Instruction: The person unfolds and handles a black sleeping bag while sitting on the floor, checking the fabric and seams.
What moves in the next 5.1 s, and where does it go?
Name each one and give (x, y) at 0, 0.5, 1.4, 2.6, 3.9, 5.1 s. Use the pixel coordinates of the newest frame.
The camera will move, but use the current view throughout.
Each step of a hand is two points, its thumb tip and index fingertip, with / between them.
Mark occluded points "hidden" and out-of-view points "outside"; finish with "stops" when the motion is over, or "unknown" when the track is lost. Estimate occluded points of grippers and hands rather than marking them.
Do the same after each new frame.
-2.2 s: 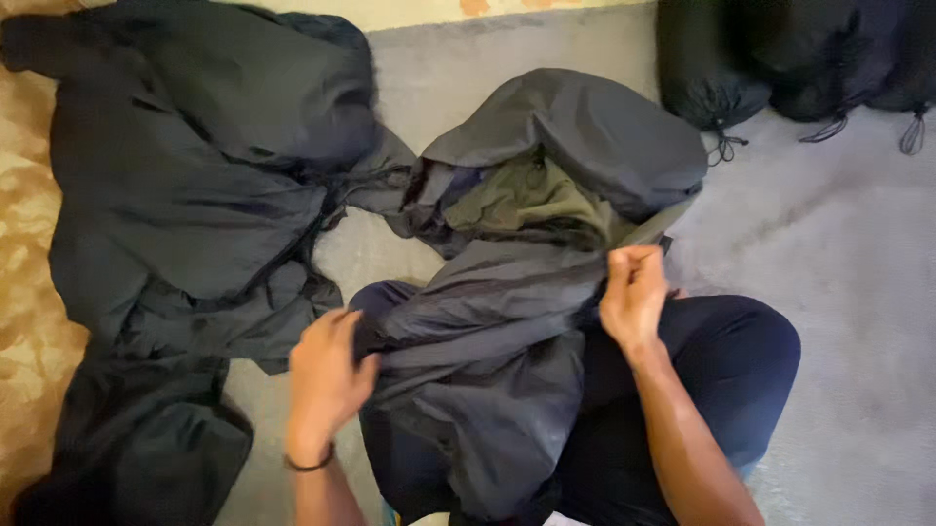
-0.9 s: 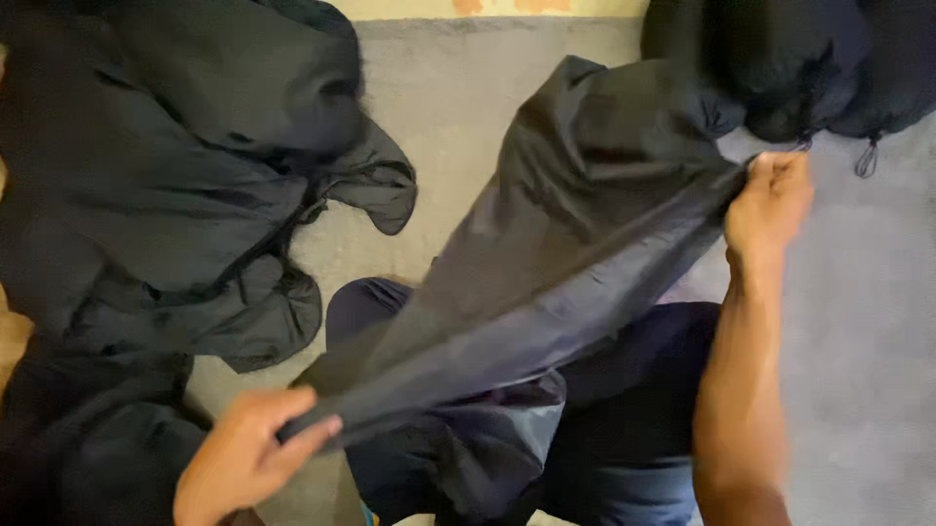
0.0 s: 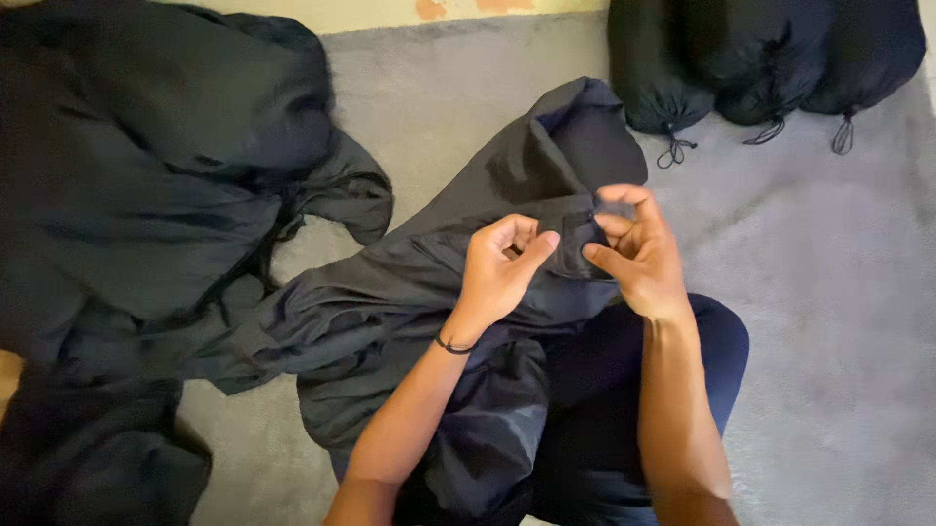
black sleeping bag: (475, 300) (482, 303) (475, 302) (520, 320) (520, 160) (516, 177)
left hand: (554, 244)/(545, 246) (558, 256)/(554, 252) (565, 272)/(530, 225) (373, 464)/(399, 448) (411, 172)/(392, 127) (483, 269)/(487, 282)
right hand: (585, 254)/(610, 201) (592, 252)/(643, 162) (559, 278)/(598, 180) (694, 255)/(690, 232) (577, 210)/(582, 197) (515, 267)/(501, 295)

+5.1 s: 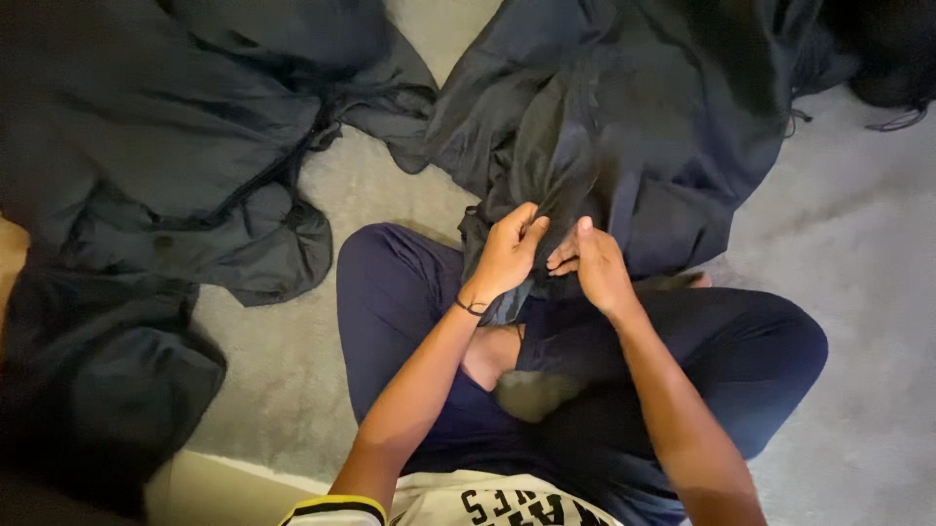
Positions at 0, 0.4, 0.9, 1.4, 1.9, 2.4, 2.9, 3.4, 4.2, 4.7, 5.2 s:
black sleeping bag: (607, 124) (607, 132) (610, 139) (612, 139) (610, 143) (600, 144) (600, 141) (600, 142) (610, 142) stops
left hand: (543, 225)/(544, 241) (549, 231)/(538, 218) (539, 228)/(550, 244) (538, 217)/(541, 231) (551, 235)/(539, 252) (534, 218)/(522, 253) (549, 244)/(532, 252) (554, 261)/(547, 252) (563, 255)/(545, 248) (551, 240)/(542, 251) (554, 234)/(547, 247)
right hand: (580, 231)/(555, 257) (566, 242)/(558, 257) (559, 247)/(559, 267) (573, 238)/(577, 266) (560, 247)/(570, 270) (562, 248)/(570, 274) (560, 248)/(564, 265) (576, 242)/(572, 257) (580, 238)/(572, 253) (570, 244)/(563, 249) (568, 241)/(576, 244)

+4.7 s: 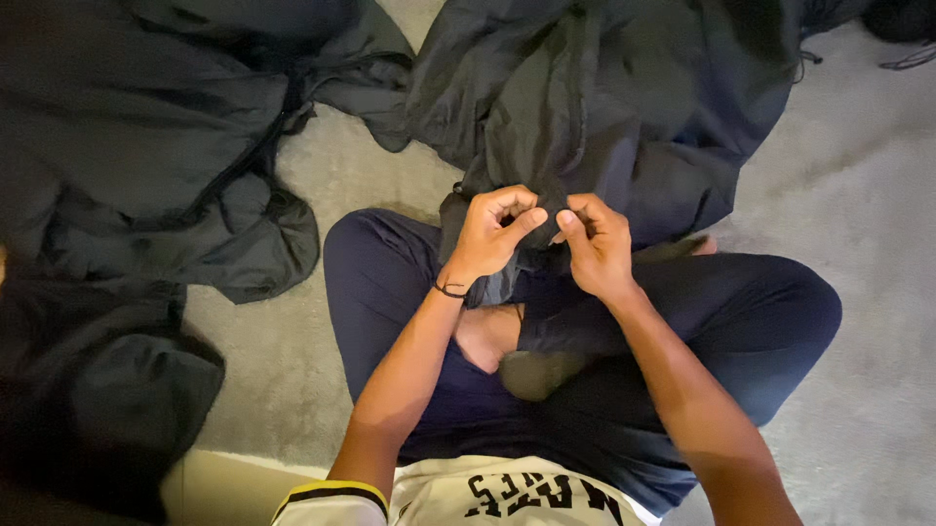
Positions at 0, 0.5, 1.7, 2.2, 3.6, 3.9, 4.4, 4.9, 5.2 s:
left hand: (545, 217)/(536, 228) (547, 210)/(541, 224) (539, 201)/(538, 221) (530, 196)/(520, 223) (511, 178)/(507, 214) (557, 216)/(543, 241) (533, 196)/(531, 227) (519, 189)/(521, 221) (512, 188)/(515, 223)
right hand: (565, 219)/(558, 224) (563, 215)/(571, 218) (525, 242)/(537, 245) (549, 223)/(552, 234) (535, 233)/(552, 260) (576, 208)/(564, 216) (592, 197)/(587, 239) (567, 210)/(575, 248) (566, 209)/(574, 246)

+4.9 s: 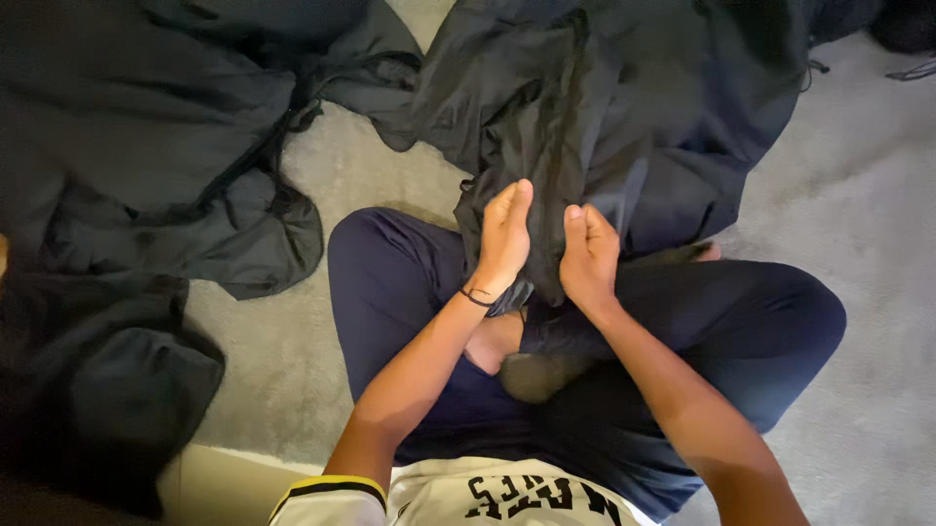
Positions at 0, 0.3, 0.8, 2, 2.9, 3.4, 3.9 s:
left hand: (526, 191)/(527, 223) (520, 189)/(521, 224) (539, 197)/(531, 231) (572, 241)/(556, 252) (552, 200)/(558, 219) (528, 192)/(534, 228) (522, 193)/(528, 216)
right hand: (573, 213)/(581, 251) (573, 212)/(580, 250) (605, 201)/(595, 242) (606, 191)/(606, 210) (586, 206)/(579, 232) (595, 203)/(591, 222) (596, 203)/(586, 218)

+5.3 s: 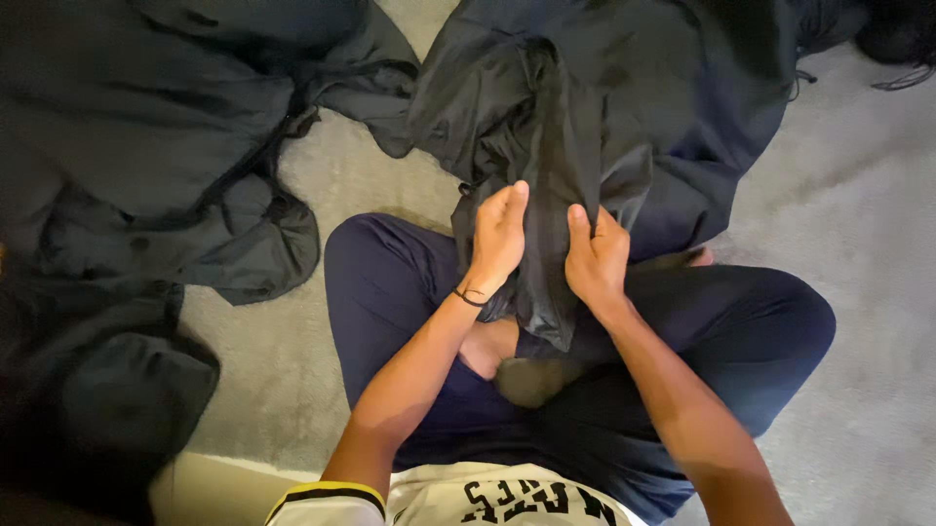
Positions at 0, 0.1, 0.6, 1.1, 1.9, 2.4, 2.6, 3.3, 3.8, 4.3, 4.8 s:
left hand: (519, 190)/(525, 224) (515, 185)/(517, 221) (508, 183)/(507, 216) (514, 191)/(514, 228) (462, 167)/(469, 201) (586, 250)/(570, 272) (583, 266)/(567, 281) (490, 179)/(507, 194) (555, 231)/(553, 242) (541, 212)/(531, 239) (501, 184)/(512, 209)
right hand: (579, 210)/(578, 244) (580, 210)/(578, 246) (594, 206)/(588, 234) (583, 204)/(583, 241) (583, 204)/(586, 238) (609, 195)/(602, 223) (633, 188)/(625, 224) (592, 209)/(594, 232) (598, 216)/(611, 214) (632, 197)/(628, 237) (589, 213)/(593, 245)

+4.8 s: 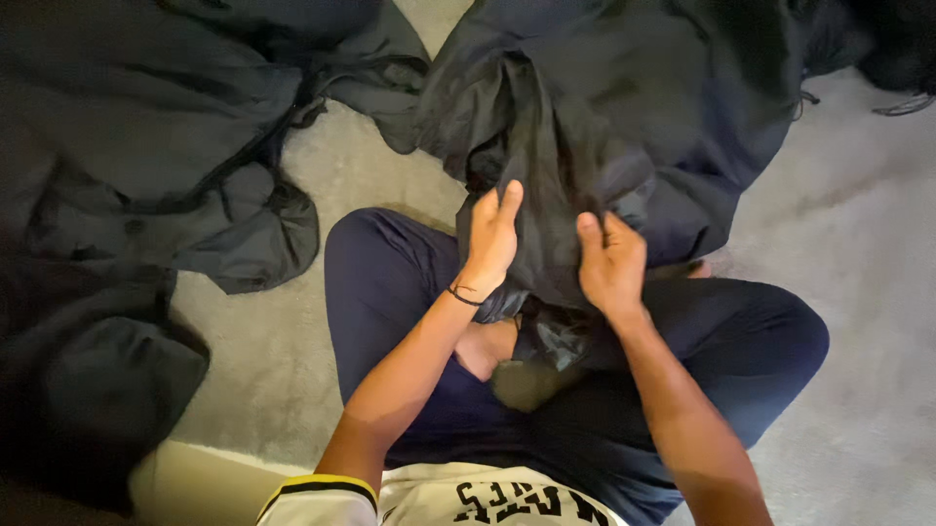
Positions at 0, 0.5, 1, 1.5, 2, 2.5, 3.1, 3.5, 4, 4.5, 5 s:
left hand: (510, 187)/(520, 213) (548, 225)/(541, 252) (524, 211)/(532, 236) (513, 181)/(519, 197) (545, 229)/(548, 238) (533, 202)/(544, 196) (536, 234)/(519, 246) (552, 225)/(533, 235) (549, 201)/(551, 217) (570, 234)/(563, 236) (573, 250)/(564, 245)
right hand: (595, 220)/(597, 253) (632, 214)/(621, 195) (625, 208)/(624, 250) (510, 364)/(507, 365) (670, 199)/(626, 207) (615, 213)/(610, 232) (673, 198)/(670, 211) (656, 208)/(644, 180) (609, 216)/(605, 220) (681, 205)/(645, 193) (644, 206)/(635, 218)

